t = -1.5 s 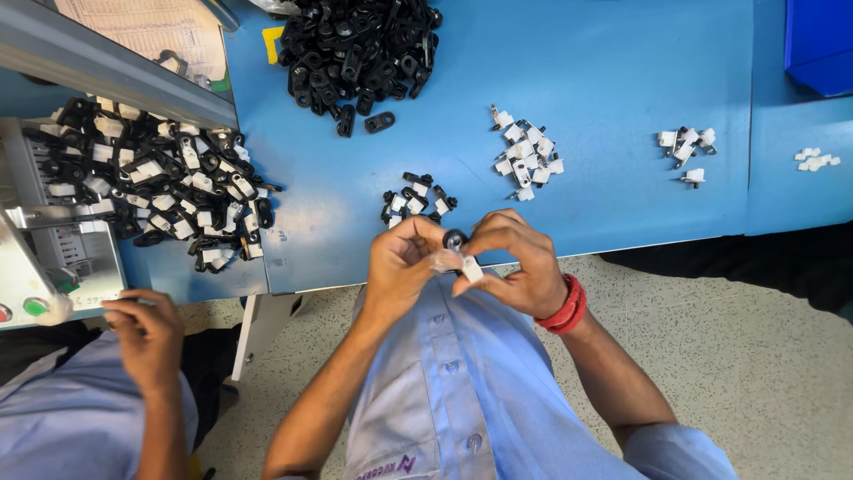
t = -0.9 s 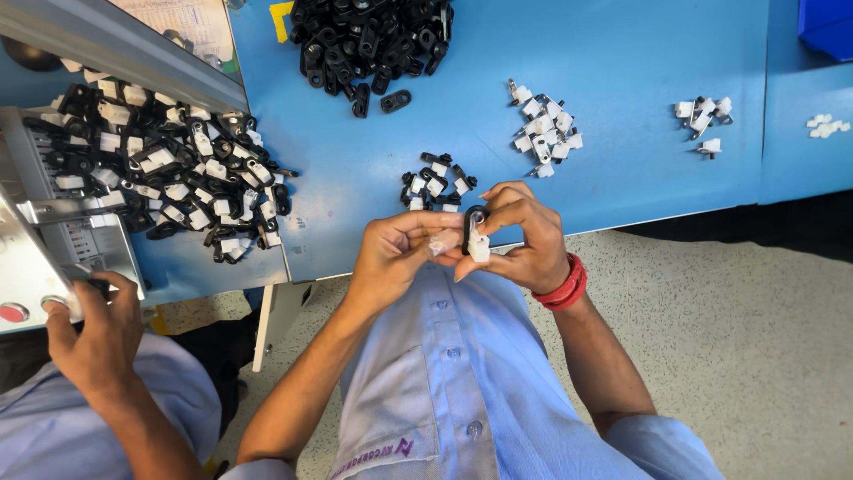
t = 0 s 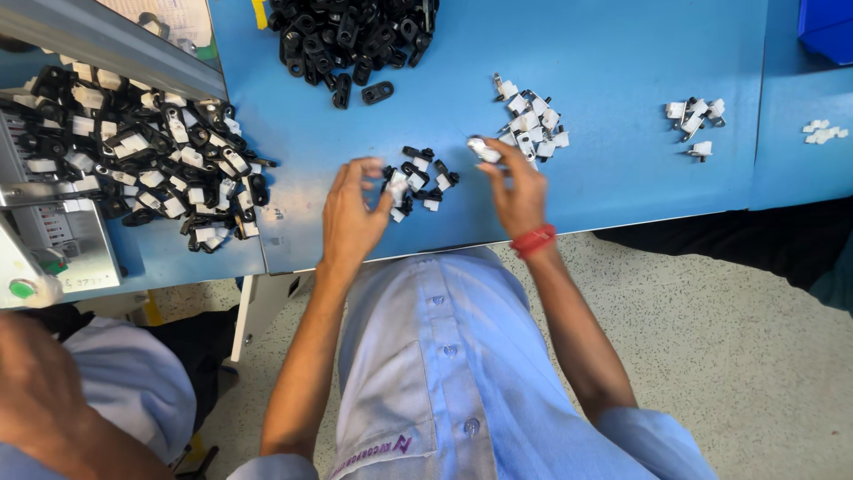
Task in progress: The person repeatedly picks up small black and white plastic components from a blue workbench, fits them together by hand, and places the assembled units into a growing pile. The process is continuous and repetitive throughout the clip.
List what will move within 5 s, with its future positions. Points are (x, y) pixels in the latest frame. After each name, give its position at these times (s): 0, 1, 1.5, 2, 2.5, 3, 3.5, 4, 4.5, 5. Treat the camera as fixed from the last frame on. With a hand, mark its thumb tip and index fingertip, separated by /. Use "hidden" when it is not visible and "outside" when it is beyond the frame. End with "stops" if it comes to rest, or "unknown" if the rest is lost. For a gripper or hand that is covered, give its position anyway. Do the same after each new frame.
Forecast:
bunch of black and white assemblies: (416, 181) (106, 200) hidden hidden hidden hidden hidden hidden hidden hidden
bunch of white clips: (694, 124) (694, 124) (694, 124) (678, 98) (508, 106) hidden hidden hidden hidden hidden
black oval plastic piece: (377, 93) (377, 93) (377, 93) (377, 93) (337, 90) (383, 127) (404, 175) (405, 260) (418, 217) (438, 225)
white clip with metal tab: hidden hidden hidden hidden hidden (441, 125) (424, 172) (434, 249) (436, 223) (451, 230)
left hand: (390, 189)/(378, 159) (196, 205)/(86, 152) (102, 208)/(51, 185) (149, 158)/(130, 145) (356, 101)/(356, 75) (365, 126)/(360, 107) (391, 190)/(386, 169) (395, 245)/(409, 242) (405, 236)/(401, 212) (399, 240)/(407, 227)
right hand: (481, 161)/(488, 138) (206, 201)/(135, 144) (533, 160)/(540, 150) (684, 78)/(705, 52) (506, 94)/(512, 72) (417, 137)/(437, 114) (418, 187)/(417, 158) (435, 250)/(418, 246) (420, 242)/(425, 204) (425, 255)/(460, 227)

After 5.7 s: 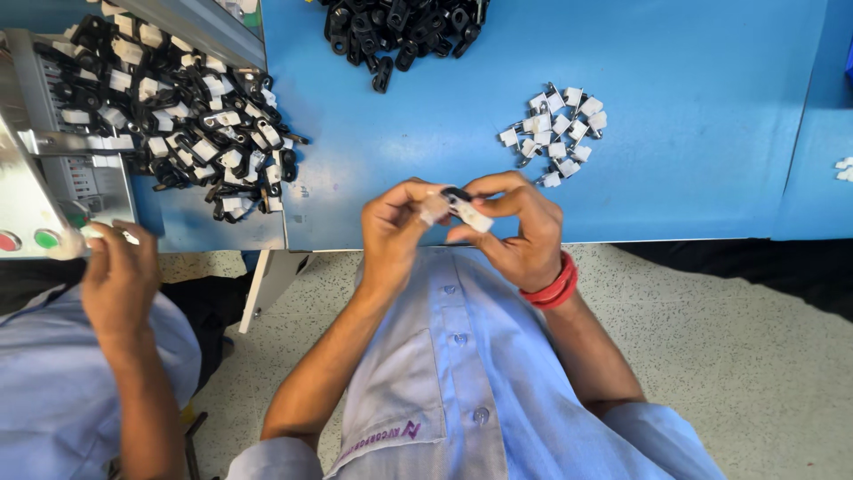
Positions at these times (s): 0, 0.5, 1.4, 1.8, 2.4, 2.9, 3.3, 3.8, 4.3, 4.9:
black oval plastic piece: (456, 199) (464, 211) (461, 198) (446, 166) (427, 157) stops
white clip with metal tab: (475, 219) (470, 237) (468, 218) (461, 170) (423, 169) stops
black oval plastic piece: (382, 75) (382, 75) (382, 75) (382, 75) (381, 87) (431, 167) (438, 208) (458, 181) (475, 216) (478, 203)
white clip with metal tab: hidden hidden hidden hidden (515, 122) (449, 164) (462, 201) (476, 180) (490, 217) (499, 221)
left hand: (443, 202)/(447, 193) (446, 207)/(456, 202) (440, 205)/(450, 191) (413, 178)/(414, 158) (379, 104)/(371, 91) (431, 184)/(420, 147) (430, 190)/(441, 197) (442, 198)/(441, 182) (463, 212)/(471, 217) (458, 208)/(468, 202)
right hand: (455, 224)/(488, 207) (448, 261)/(471, 219) (445, 240)/(475, 201) (461, 185)/(458, 155) (503, 132)/(508, 116) (459, 171)/(449, 150) (469, 199)/(450, 180) (471, 188)/(464, 155) (476, 217)/(490, 193) (485, 210)/(502, 197)

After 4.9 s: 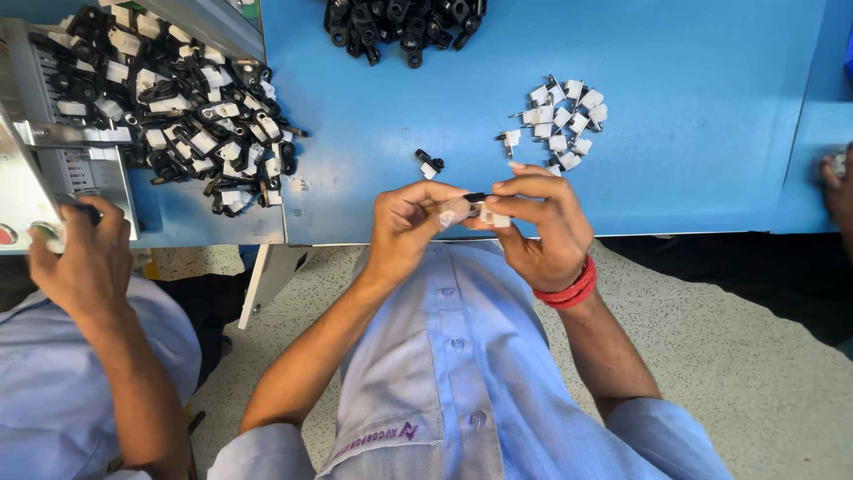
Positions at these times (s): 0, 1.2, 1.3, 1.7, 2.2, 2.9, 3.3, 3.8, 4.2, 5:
black oval plastic piece: (475, 201) (473, 191) (473, 188) (470, 186) (450, 176) (411, 163) (389, 155) stops
white clip with metal tab: (493, 219) (479, 219) (479, 216) (474, 211) (464, 181) (419, 159) (392, 146) stops
black oval plastic piece: hidden hidden hidden hidden hidden (382, 46) (454, 166) (458, 226) (477, 189) (489, 202)
white clip with metal tab: (512, 139) (512, 139) (512, 139) (512, 139) (512, 139) (479, 174) (495, 153) (526, 207) (514, 181) (515, 201)
left hand: (456, 208)/(467, 202) (452, 209)/(463, 184) (444, 208)/(459, 186) (444, 193)/(457, 190) (435, 195)/(435, 154) (398, 64)/(392, 36) (455, 165)/(443, 154) (453, 198)/(472, 212) (454, 203)/(458, 191) (454, 207)/(464, 196)
right hand: (483, 211)/(500, 198) (459, 246)/(487, 204) (458, 245)/(488, 200) (451, 232)/(482, 195) (460, 193)/(460, 160) (463, 188)/(470, 164) (466, 178)/(479, 160) (499, 216)/(499, 211) (490, 202)/(498, 169) (486, 215)/(527, 190)

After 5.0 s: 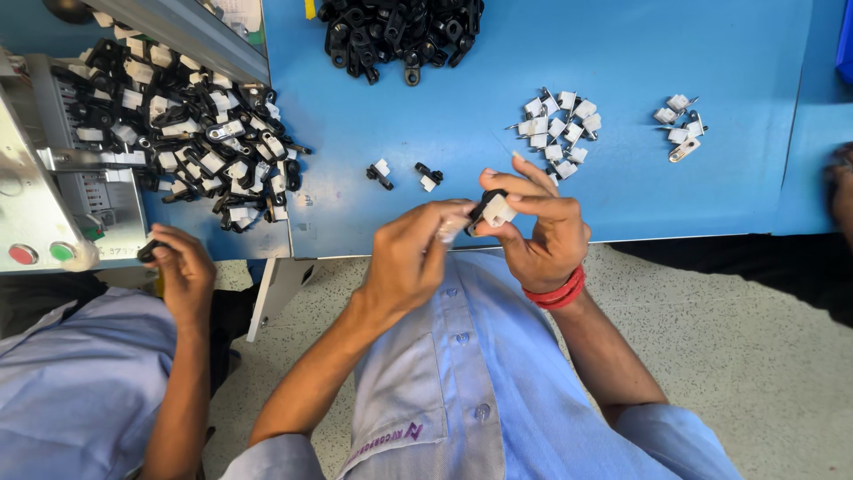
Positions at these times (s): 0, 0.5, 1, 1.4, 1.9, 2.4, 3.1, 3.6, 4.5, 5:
bunch of white clips: (681, 127) (681, 127) (681, 127) (681, 127) (681, 127) (700, 98) (591, 108) hidden hidden hidden
black oval plastic piece: (380, 177) (380, 177) (380, 177) (380, 177) (380, 177) (392, 146) (370, 133) (312, 167) stops
white clip with metal tab: (382, 168) (382, 168) (382, 168) (382, 168) (382, 168) (396, 139) (365, 152) (331, 165) stops
black oval plastic piece: (484, 211) (477, 208) (456, 239) (451, 227) (455, 204) (404, 165) hidden hidden (332, 191) (332, 191)
white clip with metal tab: (498, 211) (493, 224) (470, 265) (465, 250) (477, 216) (406, 155) hidden hidden (329, 182) (329, 182)
black oval plastic piece: hidden hidden hidden hidden hidden hidden hidden (382, 65) (435, 259) (437, 221)
white clip with metal tab: hidden hidden hidden hidden hidden hidden hidden (510, 131) (465, 250) (454, 224)
left hand: (450, 217)/(459, 206) (446, 216)/(460, 212) (443, 232)/(452, 229) (439, 235)/(450, 218) (449, 231)/(455, 192) (392, 167)/(385, 143) (398, 151)/(400, 137) (406, 77)/(385, 55) (429, 231)/(457, 241) (429, 241)/(419, 215)
right hand: (480, 224)/(519, 198) (476, 222)/(511, 218) (455, 293)/(476, 249) (458, 279)/(481, 232) (460, 248)/(480, 199) (675, 105)/(716, 87) (506, 146)/(562, 108) (500, 140)/(514, 123) (467, 248)/(461, 233) (442, 244)/(449, 202)

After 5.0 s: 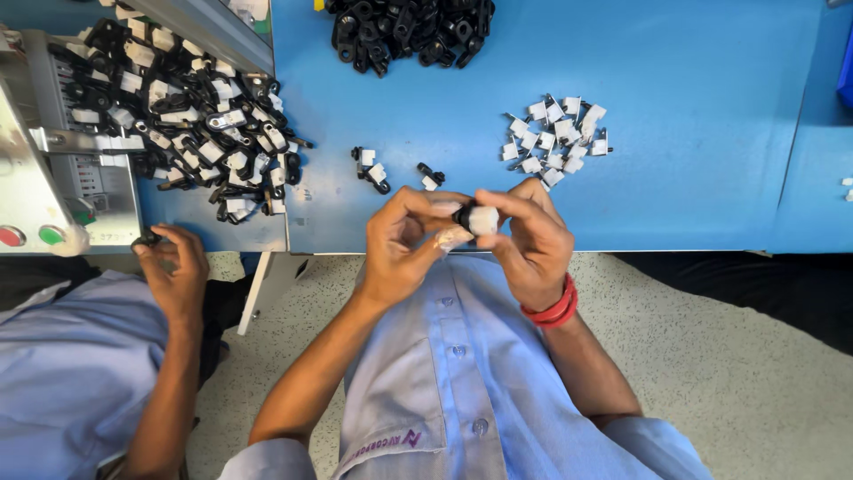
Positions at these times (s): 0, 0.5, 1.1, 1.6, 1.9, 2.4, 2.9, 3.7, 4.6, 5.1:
black oval plastic piece: (467, 216) (494, 214) (468, 219) (454, 217) (472, 212) (454, 201) (377, 169) hidden (387, 160) (387, 160)
white clip with metal tab: (484, 220) (500, 229) (488, 237) (466, 242) (481, 238) (468, 203) hidden hidden hidden hidden
black oval plastic piece: hidden hidden hidden hidden hidden hidden hidden (420, 144) (463, 226) (472, 206)
white clip with metal tab: hidden hidden hidden hidden hidden hidden (497, 141) (484, 193) (462, 209) (484, 216)
left hand: (456, 236)/(449, 209) (450, 220)/(464, 215) (444, 224)/(449, 215) (444, 207)/(449, 205) (445, 225)/(464, 197) (434, 204)/(448, 178) (387, 182)/(381, 153) (402, 148)/(409, 118) (444, 230)/(440, 212) (448, 221)/(457, 195)
right hand: (471, 239)/(481, 198) (472, 245)/(515, 218) (453, 246)/(489, 215) (443, 265)/(466, 217) (461, 266)/(485, 217) (459, 211)/(465, 180) (502, 166)/(482, 140) (483, 190)/(480, 177) (473, 211)/(469, 195) (473, 237)/(496, 199)

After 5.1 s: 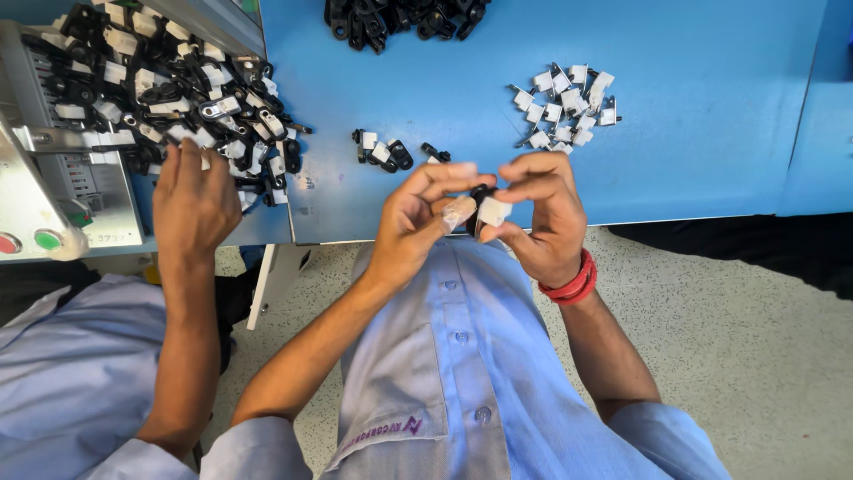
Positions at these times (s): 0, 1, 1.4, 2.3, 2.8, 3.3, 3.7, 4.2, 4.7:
black oval plastic piece: (436, 153) (436, 153) (436, 153) (436, 153) (436, 153) (436, 153) (427, 156) (405, 165) hidden
white clip with metal tab: (433, 161) (433, 161) (433, 161) (433, 161) (433, 161) (433, 161) (427, 165) (405, 173) hidden
black oval plastic piece: (481, 201) (472, 193) (468, 209) (493, 184) (456, 192) (376, 132) hidden hidden hidden
white clip with metal tab: (494, 211) (495, 209) (478, 235) (497, 207) (474, 194) hidden hidden hidden hidden
white clip with metal tab: hidden hidden hidden hidden hidden (512, 105) (453, 135) (462, 181) (467, 151)
black oval plastic piece: hidden hidden hidden hidden hidden hidden hidden (336, 26) (421, 122)
left hand: (456, 217)/(465, 189) (452, 203)/(457, 193) (453, 209)/(456, 205) (464, 203)/(475, 182) (443, 198)/(453, 171) (384, 139)/(388, 120) (437, 186)/(436, 149) (356, 36)/(337, 9) (412, 140)/(399, 99)
right hand: (485, 234)/(507, 193) (472, 217)/(501, 197) (459, 258)/(475, 218) (467, 231)/(506, 188) (467, 208)/(465, 174) (498, 123)/(509, 90) (461, 146)/(459, 114) (452, 185)/(462, 173) (458, 163)/(472, 143)

